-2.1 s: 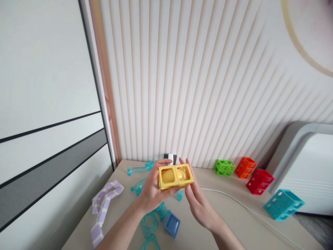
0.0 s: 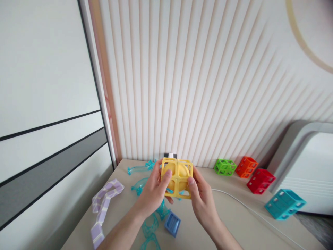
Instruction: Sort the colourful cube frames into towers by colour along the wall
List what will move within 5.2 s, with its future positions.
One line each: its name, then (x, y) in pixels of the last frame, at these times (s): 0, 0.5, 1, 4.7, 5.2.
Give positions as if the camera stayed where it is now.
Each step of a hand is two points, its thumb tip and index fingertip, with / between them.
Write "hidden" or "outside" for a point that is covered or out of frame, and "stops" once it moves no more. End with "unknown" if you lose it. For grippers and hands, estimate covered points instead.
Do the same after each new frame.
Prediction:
yellow cube frame: (177, 178) (178, 180) (178, 178) (234, 178) (233, 179)
left hand: (172, 169)/(171, 162) (172, 172)/(171, 164) (179, 182)/(171, 162) (135, 214)/(141, 211) (155, 210)/(163, 208)
right hand: (189, 176)/(184, 163) (190, 176)/(184, 164) (190, 174)/(181, 166) (227, 179)/(250, 179) (186, 214)/(184, 196)

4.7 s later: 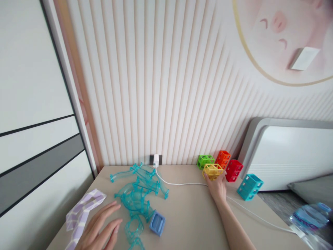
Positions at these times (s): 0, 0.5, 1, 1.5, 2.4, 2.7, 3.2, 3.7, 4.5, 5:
small blue block frame: (157, 223) (157, 223) (158, 220) (163, 209) (153, 218) (156, 222) (238, 190) (264, 206) (260, 209) (260, 209)
left hand: (116, 221)/(124, 217) (138, 214)/(147, 210) (142, 223)/(148, 215) (144, 223)/(150, 209) (141, 221)/(154, 209) (146, 232)/(158, 223) (144, 230)/(153, 228) (144, 230)/(153, 229) (143, 232)/(152, 231) (111, 214)/(118, 207)
right hand: (207, 172)/(225, 170) (169, 211)/(168, 194) (160, 230)/(153, 211) (168, 205)/(164, 195) (158, 229)/(154, 208) (152, 237)/(152, 209) (234, 193)/(246, 186) (260, 207)/(263, 203) (226, 203)/(228, 189) (152, 234)/(141, 233)

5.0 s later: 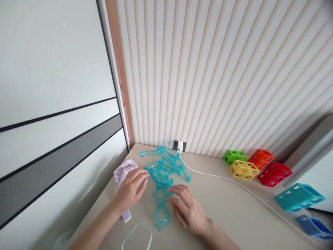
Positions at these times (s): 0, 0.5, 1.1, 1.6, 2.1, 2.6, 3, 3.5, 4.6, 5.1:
straight translucent teal track: (172, 166) (172, 166) (172, 166) (172, 166) (176, 166) (178, 166) (177, 173) (160, 160) (137, 149) (140, 150)
left hand: (145, 180)/(150, 176) (130, 188)/(133, 181) (157, 163)/(161, 162) (157, 170)/(162, 169) (162, 177)/(164, 171) (162, 177)/(165, 172) (165, 180)/(163, 161) (154, 166)/(156, 166) (135, 153)/(135, 154) (136, 154)/(137, 154)
right hand: (177, 205)/(169, 201) (180, 200)/(172, 196) (186, 186)/(181, 177) (181, 177)/(178, 173) (186, 174)/(184, 172) (192, 171)/(189, 169) (193, 174)/(188, 179) (184, 181)/(178, 180) (159, 161)/(157, 161) (162, 156)/(163, 153)

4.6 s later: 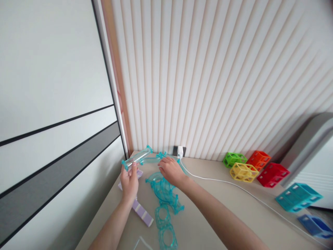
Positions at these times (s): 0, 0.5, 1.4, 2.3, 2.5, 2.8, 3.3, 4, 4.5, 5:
straight translucent teal track: (137, 158) (140, 159) (144, 160) (148, 162) (150, 163) (153, 163) (191, 168) (195, 163) (197, 165) (195, 166)
straight translucent teal track: hidden hidden (168, 162) (172, 161) (176, 156) (185, 157) (195, 159) (197, 158) (199, 160) (197, 161)
left hand: (135, 162)/(135, 163) (137, 164)/(137, 163) (140, 165)/(140, 165) (144, 166)/(144, 165) (146, 168)/(146, 166) (151, 169)/(150, 167) (187, 162)/(187, 162) (193, 160)/(194, 160) (194, 161)/(193, 166) (194, 161)/(190, 170)
right hand: (160, 168)/(158, 169) (163, 163)/(163, 160) (170, 162)/(169, 162) (170, 167)/(168, 157) (176, 162)/(177, 152) (186, 159)/(187, 149) (198, 164)/(191, 153) (195, 166)/(191, 152) (196, 167)/(193, 153) (194, 170)/(194, 156)

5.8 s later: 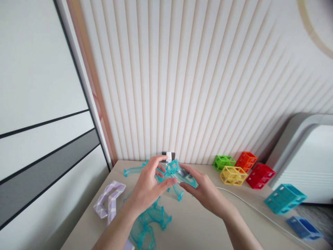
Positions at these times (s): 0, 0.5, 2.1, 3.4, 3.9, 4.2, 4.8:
straight translucent teal track: (181, 178) (180, 182) (196, 167) stops
straight translucent teal track: (182, 174) (180, 179) (196, 165) stops
left hand: (175, 176)/(168, 159) (173, 183)/(174, 165) (189, 167)/(185, 161) (188, 168)/(184, 164) (187, 166)/(184, 162) (190, 165)/(187, 161) (165, 175)/(171, 171)
right hand: (181, 183)/(177, 166) (181, 188)/(174, 168) (208, 167)/(205, 170) (203, 169)/(204, 170) (203, 169)/(204, 168) (203, 169)/(204, 169) (209, 172)/(205, 167)

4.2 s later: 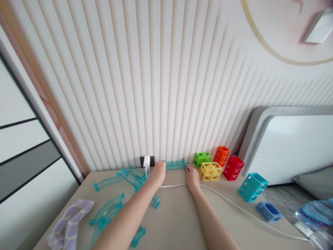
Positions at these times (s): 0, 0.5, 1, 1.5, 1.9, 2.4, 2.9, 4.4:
straight translucent teal track: (130, 178) (130, 178) (130, 178) (130, 178) (130, 178) (129, 178) (131, 180) (138, 175)
left hand: (169, 166)/(167, 162) (135, 183)/(142, 177) (90, 225)/(99, 222) (98, 230)/(107, 229) (95, 231)/(104, 229) (98, 230)/(106, 228) (99, 229)/(108, 227) (123, 179)/(125, 165)
right hand: (183, 168)/(185, 167) (188, 170)/(184, 166) (172, 203)/(166, 207) (144, 197)/(138, 196) (132, 186)/(132, 186) (135, 183)/(135, 185) (139, 183)/(138, 185) (146, 174)/(147, 182)

